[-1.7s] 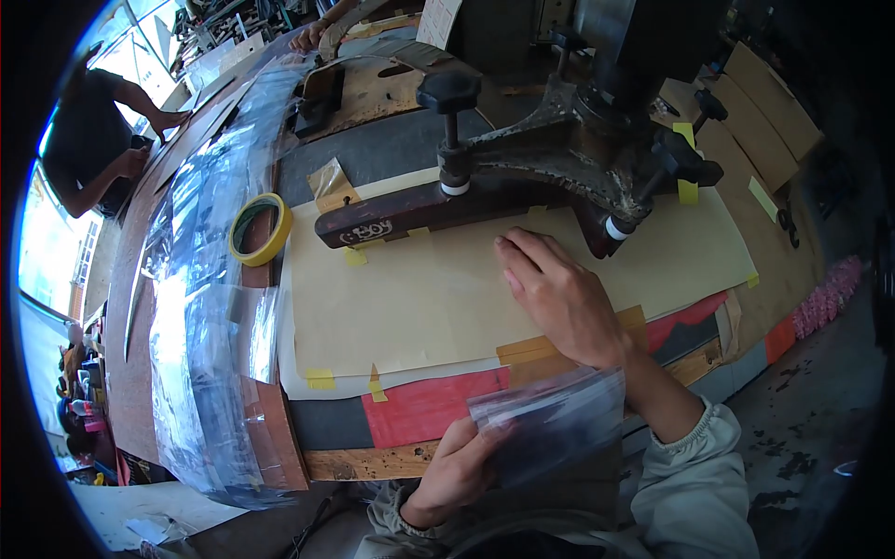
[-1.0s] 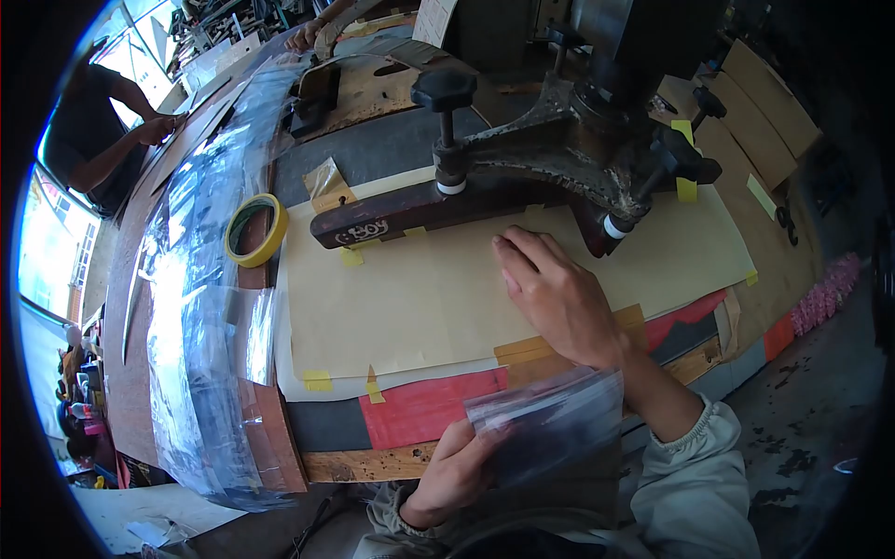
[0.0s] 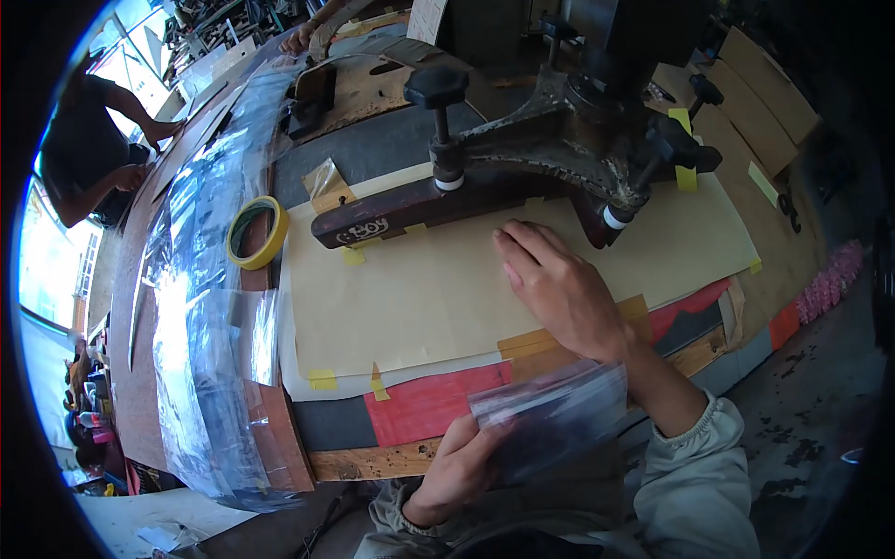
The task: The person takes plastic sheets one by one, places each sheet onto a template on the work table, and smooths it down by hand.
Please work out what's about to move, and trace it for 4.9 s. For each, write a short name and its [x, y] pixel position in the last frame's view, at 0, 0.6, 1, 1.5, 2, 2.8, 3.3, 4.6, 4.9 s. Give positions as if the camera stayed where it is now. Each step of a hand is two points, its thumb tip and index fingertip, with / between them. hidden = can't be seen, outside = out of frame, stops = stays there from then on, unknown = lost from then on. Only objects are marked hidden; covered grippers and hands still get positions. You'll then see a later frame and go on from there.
clear plastic sheeting: [550, 412] [550, 410] [550, 411] [550, 410] [549, 410] [551, 417] [554, 421] [550, 495] [548, 496]
left hand: [500, 420]/[526, 399] [504, 420]/[532, 397] [503, 420]/[527, 401] [509, 420]/[532, 398] [511, 420]/[534, 399] [507, 412]/[534, 397] [506, 414]/[524, 401] [533, 522]/[548, 485] [523, 489]/[534, 459]

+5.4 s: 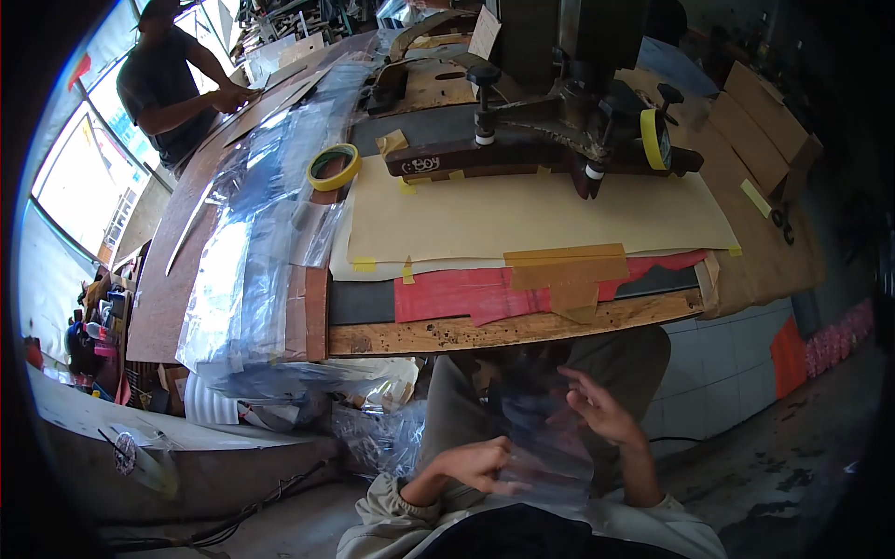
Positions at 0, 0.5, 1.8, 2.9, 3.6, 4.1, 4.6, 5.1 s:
clear plastic sheeting: [543, 440] [532, 442] [502, 336] [522, 326] [525, 372] [548, 451] [526, 348] [532, 328]
left hand: [508, 493]/[521, 483] [511, 476]/[517, 452] [500, 457]/[520, 424] [518, 361]/[533, 355] [519, 410]/[535, 399] [524, 485]/[537, 464] [501, 318]/[524, 310] [517, 300]/[542, 312]
right hand: [571, 394]/[561, 377] [533, 502]/[531, 488] [557, 442]/[542, 422] [504, 222]/[497, 189] [496, 249]/[499, 247] [516, 419]/[518, 408] [472, 169]/[476, 157] [494, 246]/[491, 220]

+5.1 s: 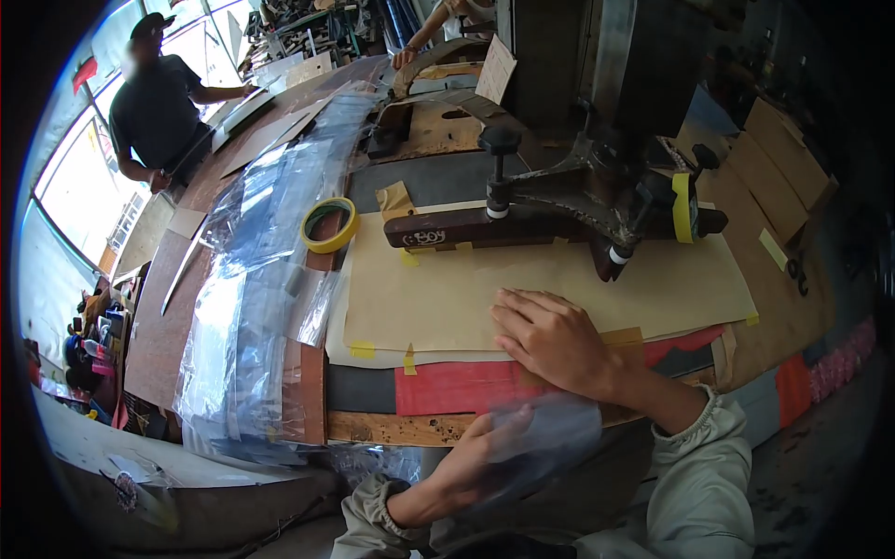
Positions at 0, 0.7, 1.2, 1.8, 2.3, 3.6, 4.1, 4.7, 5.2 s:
clear plastic sheeting: [540, 433] [548, 421] [544, 408] [543, 403] stops
left hand: [526, 408]/[551, 413] [531, 394]/[549, 404] [524, 380]/[540, 390] [525, 373]/[537, 383] [523, 374]/[534, 381] [520, 381]/[534, 383] stops
right hand: [504, 341]/[502, 310] [508, 330]/[504, 291] [505, 315]/[504, 278] [506, 310]/[505, 273] unknown

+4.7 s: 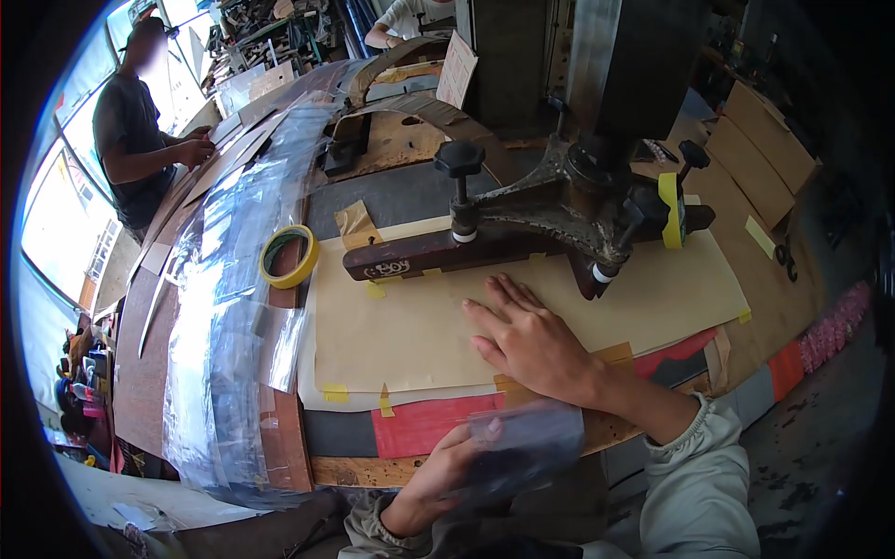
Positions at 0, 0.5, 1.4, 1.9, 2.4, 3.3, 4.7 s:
clear plastic sheeting: [524, 440] [524, 441] [525, 439] [525, 439] [525, 439] [526, 444] [530, 494]
left hand: [498, 423]/[516, 421] [500, 421]/[519, 422] [499, 422]/[520, 420] [499, 421]/[521, 419] [496, 422]/[519, 420] [500, 424]/[519, 425] [510, 527]/[531, 503]

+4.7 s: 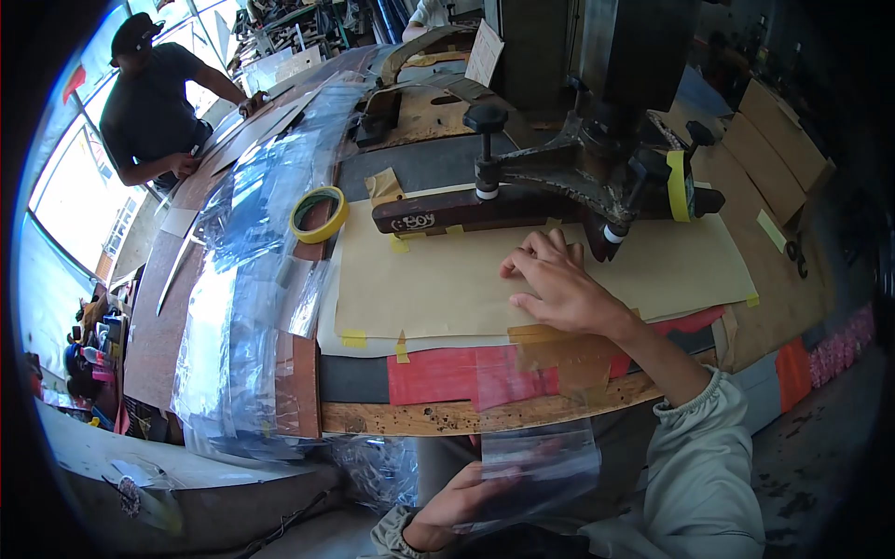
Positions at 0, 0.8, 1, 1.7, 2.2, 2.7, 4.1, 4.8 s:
clear plastic sheeting: [537, 447] [536, 457] [537, 457] [532, 460] [526, 456] [529, 411] [534, 379] [528, 380]
left hand: [515, 480]/[537, 459] [519, 492]/[539, 467] [518, 487]/[543, 465] [512, 486]/[538, 470] [498, 476]/[526, 457] [496, 412]/[515, 402] [505, 351]/[519, 344] [500, 359]/[513, 350]
right hand: [521, 299]/[514, 273] [522, 309]/[510, 277] [523, 310]/[511, 285] [517, 301]/[515, 291] [511, 347]/[517, 335] [509, 324]/[513, 289] [514, 285]/[513, 257] [511, 279]/[513, 246]

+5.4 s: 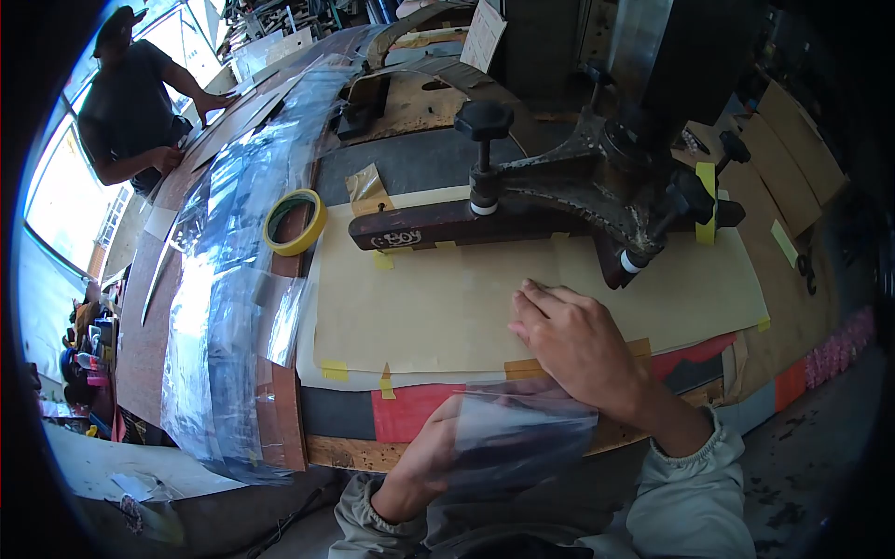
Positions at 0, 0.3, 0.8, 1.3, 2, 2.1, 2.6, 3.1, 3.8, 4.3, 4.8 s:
left hand: [491, 429]/[504, 405] [492, 426]/[502, 393] [492, 423]/[499, 383] [490, 420]/[495, 383] [493, 413]/[502, 380] [492, 413]/[502, 382] [497, 407]/[508, 383] [498, 404]/[509, 382] [493, 409]/[507, 389] stops
right hand: [521, 327]/[528, 296] [524, 324]/[527, 289] [532, 318]/[529, 283] [521, 314]/[526, 282] [522, 311]/[528, 281] stops

